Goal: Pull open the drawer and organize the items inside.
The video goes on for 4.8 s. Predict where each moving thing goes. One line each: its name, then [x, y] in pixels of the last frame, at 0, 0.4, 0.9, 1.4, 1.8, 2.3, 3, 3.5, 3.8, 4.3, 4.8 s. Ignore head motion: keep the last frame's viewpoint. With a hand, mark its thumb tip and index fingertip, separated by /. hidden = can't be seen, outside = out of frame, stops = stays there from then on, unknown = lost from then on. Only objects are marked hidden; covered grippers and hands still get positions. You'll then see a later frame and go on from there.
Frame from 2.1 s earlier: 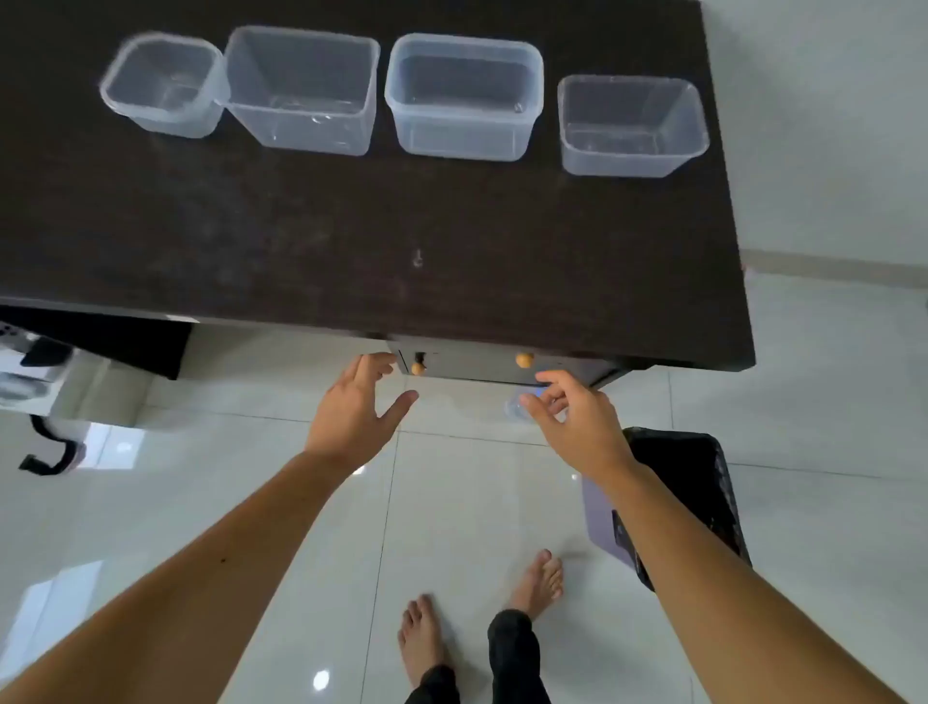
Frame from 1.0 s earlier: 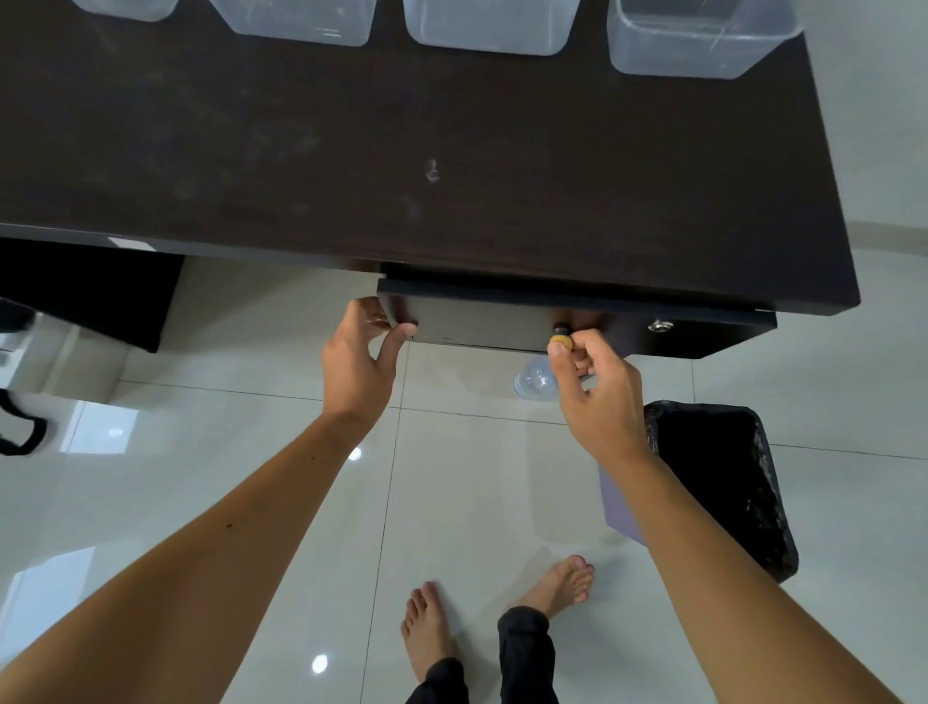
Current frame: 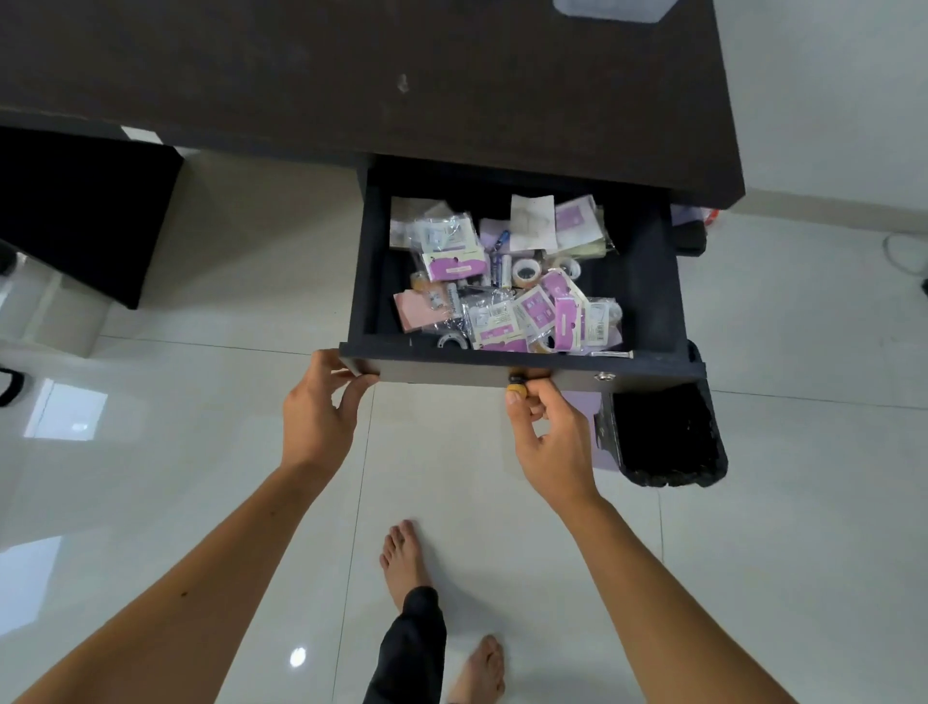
bunch of purple and white card packaging: [455, 258] [455, 258] [455, 258] [455, 258] [452, 268] [431, 283] [433, 265] [514, 279] [506, 286] [475, 292] [474, 288]
left hand: [367, 375]/[349, 364] [364, 399]/[347, 385] [344, 387]/[338, 380] [380, 288]/[374, 277] [437, 309]/[432, 275] [417, 287]/[417, 277] [402, 260]/[403, 258] [457, 239]/[467, 270] [491, 282]/[485, 268] [461, 284]/[455, 264] [458, 281]/[447, 256]
right hand: [514, 393]/[517, 404] [515, 416]/[514, 422] [525, 426]/[522, 412] [512, 346]/[518, 326] [502, 338]/[508, 334] [467, 269]/[478, 262] [496, 263]/[504, 259] [539, 286]/[547, 276] [548, 267]/[564, 262] [535, 262]/[603, 243] [561, 241]/[585, 251]

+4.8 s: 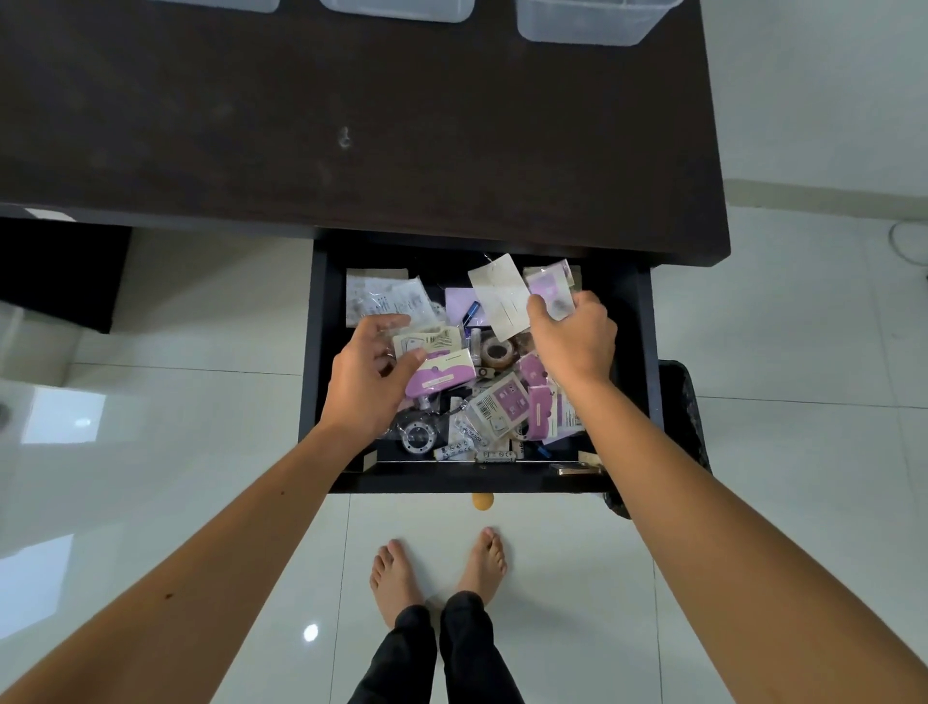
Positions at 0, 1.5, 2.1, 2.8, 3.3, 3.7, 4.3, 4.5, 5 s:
bunch of purple and white card packaging: [435, 363] [441, 381] [423, 371] [417, 367] [414, 366] [415, 368] [391, 366] [356, 358] [273, 355]
bunch of clear plastic wrappers: [510, 406] [510, 406] [510, 406] [518, 385] [535, 401] [522, 407] [495, 410] [497, 392] [387, 380]
left hand: [420, 348]/[407, 320] [454, 365]/[437, 345] [414, 362]/[405, 342] [409, 358]/[396, 333] [406, 358]/[394, 334] [406, 361]/[396, 338] [379, 356]/[367, 333] [339, 352]/[328, 330] [258, 353]/[248, 338]
right hand: [533, 296]/[561, 300] [462, 383]/[472, 351] [501, 300]/[509, 303] [535, 365]/[536, 360] [574, 396]/[541, 373] [562, 428]/[561, 420] [514, 408]/[509, 387] [517, 397]/[515, 381] [408, 396]/[379, 338]

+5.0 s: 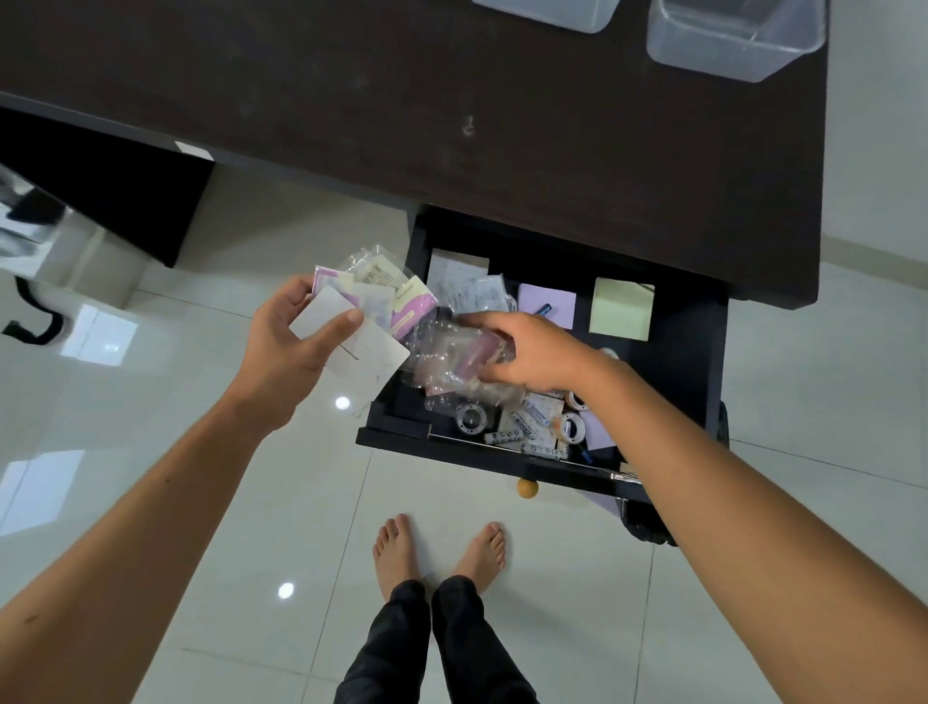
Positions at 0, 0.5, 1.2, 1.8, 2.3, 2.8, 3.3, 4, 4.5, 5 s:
bunch of purple and white card packaging: [365, 316] [358, 325] [365, 330] [370, 326] [373, 326] [370, 334] [385, 317] [568, 339] [751, 419] [862, 491]
bunch of clear plastic wrappers: [464, 360] [451, 352] [453, 358] [457, 368] [459, 372] [451, 386] [511, 387] [853, 404] outside outside
left hand: [359, 312]/[349, 297] [351, 318]/[343, 298] [353, 323]/[345, 303] [359, 317]/[352, 297] [361, 319]/[354, 298] [360, 326]/[355, 307] [376, 312]/[367, 296] [572, 331]/[557, 293] [772, 410]/[760, 381] [906, 492]/[882, 465]
right hand: [475, 378]/[456, 319] [468, 380]/[467, 334] [467, 378]/[476, 313] [475, 384]/[481, 345] [475, 389]/[482, 340] [475, 398]/[481, 364] [520, 382]/[528, 348] [714, 384]/[717, 376] [830, 467]/[830, 443] [899, 525]/[907, 491]

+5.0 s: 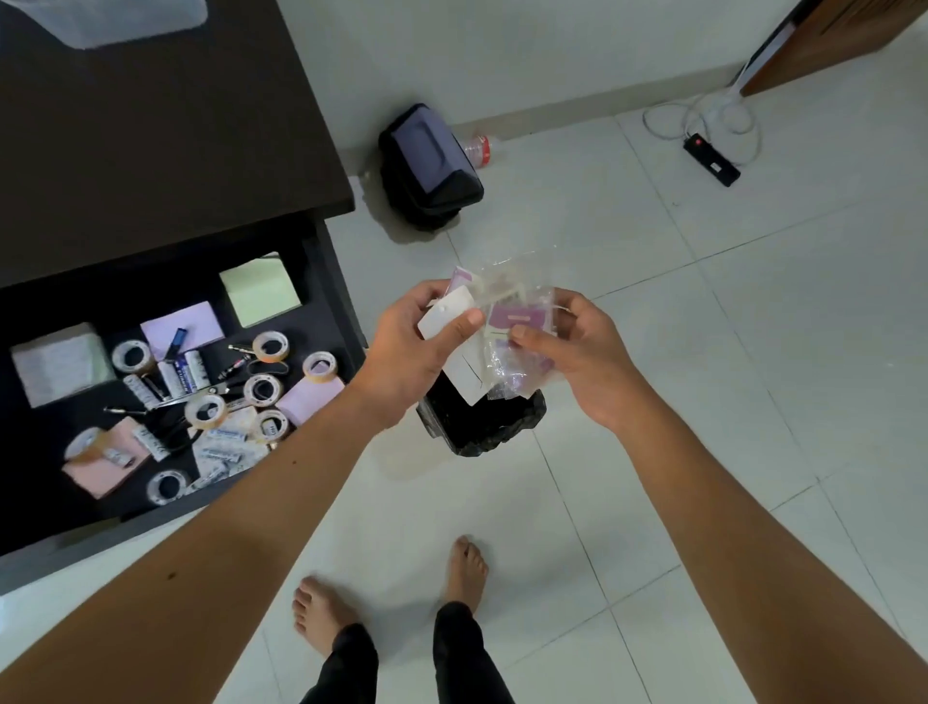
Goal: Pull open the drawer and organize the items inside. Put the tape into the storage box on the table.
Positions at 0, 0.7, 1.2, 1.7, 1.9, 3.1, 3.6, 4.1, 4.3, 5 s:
bunch of purple and white card packaging: [461, 331] [479, 369] [472, 384] hidden hidden hidden hidden hidden hidden hidden
bunch of clear plastic wrappers: [518, 327] [546, 358] [514, 378] [490, 387] [490, 387] hidden hidden hidden hidden hidden
small clear tape roll: [206, 411] [206, 411] [206, 411] [206, 411] [206, 411] [206, 411] [202, 409] [123, 379] [107, 371] [105, 378]
small clear tape roll: [262, 389] [262, 389] [262, 389] [262, 389] [262, 389] [262, 389] [251, 377] [264, 345] [263, 344] [261, 355]
left hand: [478, 313]/[469, 299] [496, 363]/[470, 338] [476, 378]/[434, 349] [483, 384]/[453, 355] [493, 383]/[465, 354] [180, 426]/[158, 389] [213, 431]/[206, 383] [148, 388]/[123, 361] [130, 380]/[107, 356] [142, 374]/[119, 339]
right hand: [510, 337]/[528, 302] [516, 371]/[531, 349] [496, 378]/[514, 355] [505, 383]/[515, 358] [510, 386]/[520, 358] [253, 399]/[241, 364] [261, 397]/[241, 361] [266, 363]/[254, 329] [264, 364]/[255, 332] [264, 382]/[247, 342]

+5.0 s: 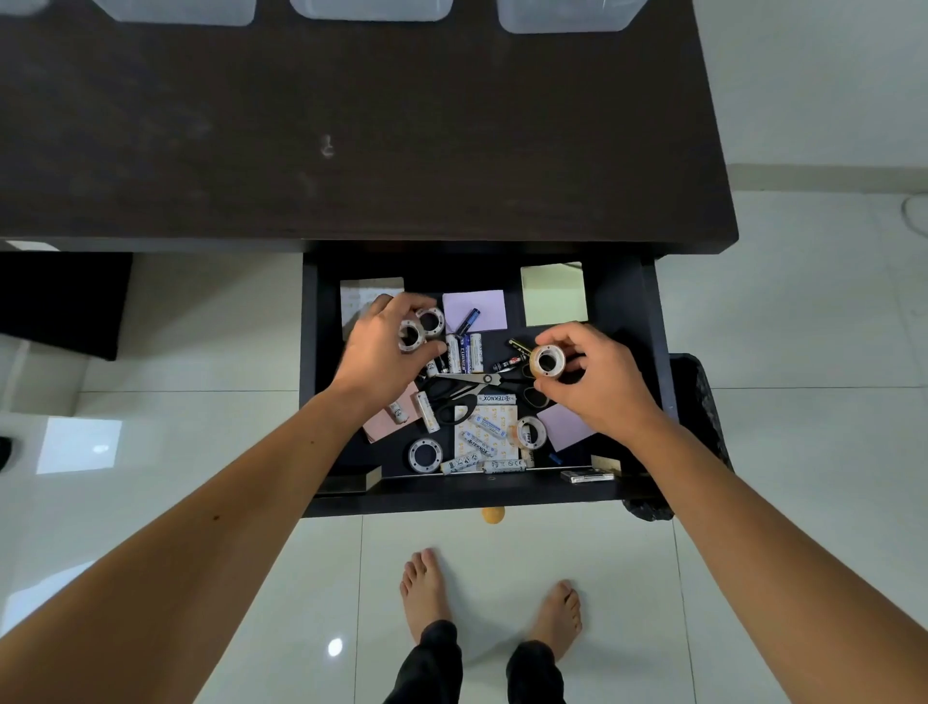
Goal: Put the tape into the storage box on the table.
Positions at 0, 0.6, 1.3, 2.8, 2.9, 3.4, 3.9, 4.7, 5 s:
small clear tape roll: [409, 335] [409, 331] [408, 350] [393, 377] [391, 378] [317, 382] [244, 423] [413, 383] [441, 393]
small clear tape roll: [429, 321] [425, 316] [433, 337] [399, 373] [397, 373] [329, 381] [255, 419] [425, 379] [455, 390]
small clear tape roll: [547, 361] [546, 358] [550, 421] [574, 397] [576, 398] [533, 393] [393, 370] [525, 352] [565, 377]
small clear tape roll: [529, 433] [529, 433] [528, 434] [553, 404] [555, 405] [517, 400] [508, 386] [490, 360] [528, 380]
small clear tape roll: [375, 392] [375, 392] [375, 392] [375, 392] [375, 392] [375, 392] [366, 389] [468, 379] [497, 399]
left hand: [441, 343]/[430, 304] [433, 328]/[417, 296] [446, 349]/[432, 296] [416, 415]/[415, 381] [409, 418]/[416, 377] [370, 410]/[361, 363] [302, 437]/[282, 402] [458, 401]/[458, 356] [484, 410]/[482, 385]
right hand: [538, 388]/[538, 345] [537, 385]/[538, 342] [536, 449]/[533, 412] [535, 425]/[536, 403] [533, 429]/[540, 405] [492, 425]/[498, 403] [355, 404]/[360, 360] [480, 396]/[477, 347] [520, 419]/[514, 372]

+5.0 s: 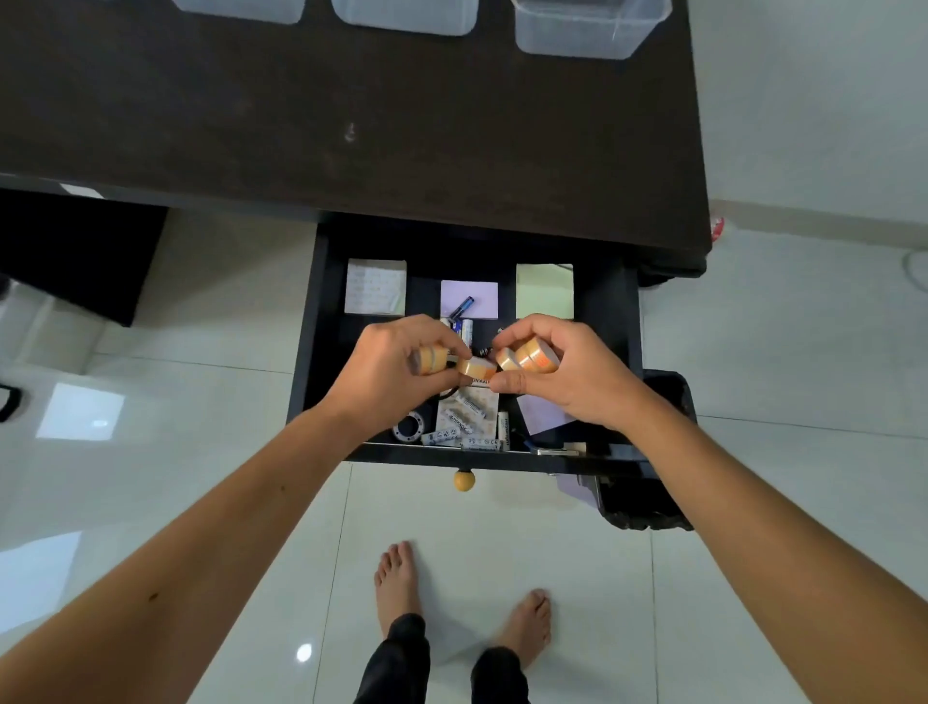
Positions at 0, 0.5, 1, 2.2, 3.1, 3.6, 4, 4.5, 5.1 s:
small clear tape roll: [426, 360] [334, 339] [312, 340] [381, 348] [465, 351] [464, 353] [441, 342] [437, 344] [413, 335]
small clear tape roll: [439, 359] [348, 337] [325, 336] [392, 345] [476, 352] [475, 354] [453, 342] [449, 343] [426, 334]
small clear tape roll: [539, 354] [470, 393] hidden [555, 364] [575, 373] [567, 364] [581, 382] [570, 386] [567, 374]
small clear tape roll: [508, 359] [456, 400] hidden [538, 364] [559, 367] [551, 358] [569, 374] [561, 382] [553, 366]
small clear tape roll: [476, 369] [385, 331] [354, 338] [418, 351] [503, 357] [494, 355] [474, 340] [467, 342] [441, 333]
small clear tape roll: [409, 427] [409, 427] [408, 426] [514, 376] [527, 372] [506, 366] [485, 353] [480, 353] [460, 343]
small clear tape roll: [568, 382] [568, 382] [568, 382] hidden hidden hidden hidden hidden [538, 360]
left hand: [464, 380]/[464, 356] [390, 352]/[373, 338] [367, 343]/[364, 322] [422, 349]/[430, 332] [510, 374]/[506, 352] [496, 374]/[495, 348] [479, 360]/[475, 334] [475, 361]/[471, 335] [453, 351]/[452, 324]
right hand: [494, 386]/[495, 348] [439, 427]/[431, 398] [401, 422]/[388, 403] [519, 365]/[498, 354] [533, 363]/[532, 354] [527, 348]/[525, 344] [554, 374]/[570, 351] [553, 382]/[561, 362] [527, 372]/[535, 344]

